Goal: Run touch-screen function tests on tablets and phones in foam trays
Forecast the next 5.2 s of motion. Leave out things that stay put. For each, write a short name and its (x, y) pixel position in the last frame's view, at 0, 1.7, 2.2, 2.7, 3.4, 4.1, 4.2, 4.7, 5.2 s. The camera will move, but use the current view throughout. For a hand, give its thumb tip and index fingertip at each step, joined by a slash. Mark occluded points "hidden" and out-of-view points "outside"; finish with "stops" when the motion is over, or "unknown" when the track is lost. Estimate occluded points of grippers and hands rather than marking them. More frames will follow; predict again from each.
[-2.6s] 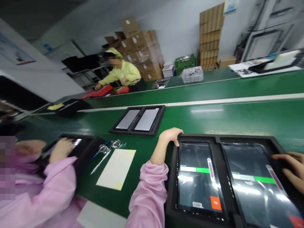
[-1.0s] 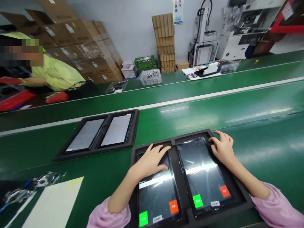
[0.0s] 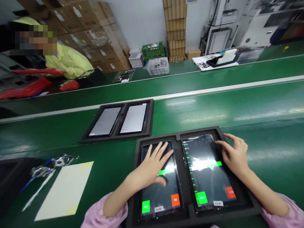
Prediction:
black foam tray with two tablets: (185, 175) hidden (250, 142) (277, 88) stops
black foam tray with two tablets: (120, 120) hidden hidden (146, 119) (155, 115) (163, 115) (164, 115) (170, 114) (175, 113)

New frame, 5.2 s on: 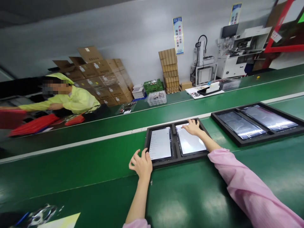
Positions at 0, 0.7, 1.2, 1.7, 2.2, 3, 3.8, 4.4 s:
black foam tray with two tablets: (175, 141) (183, 140) (185, 198) (188, 215) stops
left hand: (145, 153)/(146, 150) (177, 160)/(174, 159) outside outside/(134, 224) outside/(146, 223) outside outside/(140, 220) (176, 191)/(175, 169)
right hand: (183, 125)/(182, 127) (213, 135)/(215, 134) (241, 190)/(236, 181) outside/(199, 212) (227, 210)/(214, 206) (229, 213)/(213, 206) (215, 211)/(207, 194) (203, 172)/(203, 162)

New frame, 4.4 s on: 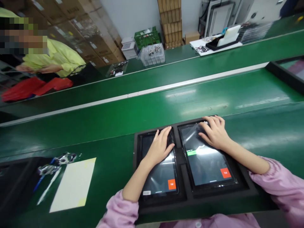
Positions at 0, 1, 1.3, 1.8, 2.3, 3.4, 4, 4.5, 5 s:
left hand: (172, 145)/(171, 128) (163, 144)/(164, 141) (162, 141)/(164, 134) (164, 134)/(168, 131) (159, 134)/(164, 131) (162, 135)/(166, 130) (161, 144)/(165, 129) (165, 141)/(169, 129) (165, 159)/(170, 130)
right hand: (198, 131)/(199, 123) (210, 122)/(205, 128) (209, 121)/(206, 126) (204, 123)/(210, 125) (198, 121)/(209, 122) (197, 124)/(206, 121) (202, 136)/(205, 121) (215, 134)/(214, 139) (220, 140)/(215, 146)

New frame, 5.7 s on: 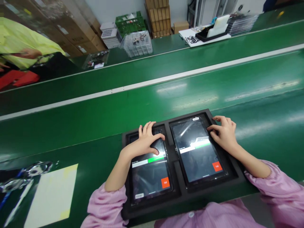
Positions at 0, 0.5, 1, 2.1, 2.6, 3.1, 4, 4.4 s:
right hand: (213, 130)/(207, 130) (213, 130)/(206, 126) (213, 130)/(206, 127) (208, 129)/(203, 128) (205, 126)/(201, 124) (209, 129)/(202, 126) (211, 130)/(204, 127) (211, 130)/(204, 127)

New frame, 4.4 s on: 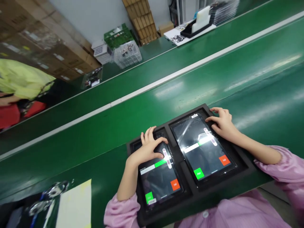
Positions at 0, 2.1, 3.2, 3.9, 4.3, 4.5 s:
black foam tray with two tablets: (179, 161) (210, 127) (161, 111) stops
black foam tray with three phones: hidden hidden (99, 202) (115, 184) (128, 176) (155, 161)
right hand: (213, 124)/(205, 122) (221, 109)/(213, 104) unknown

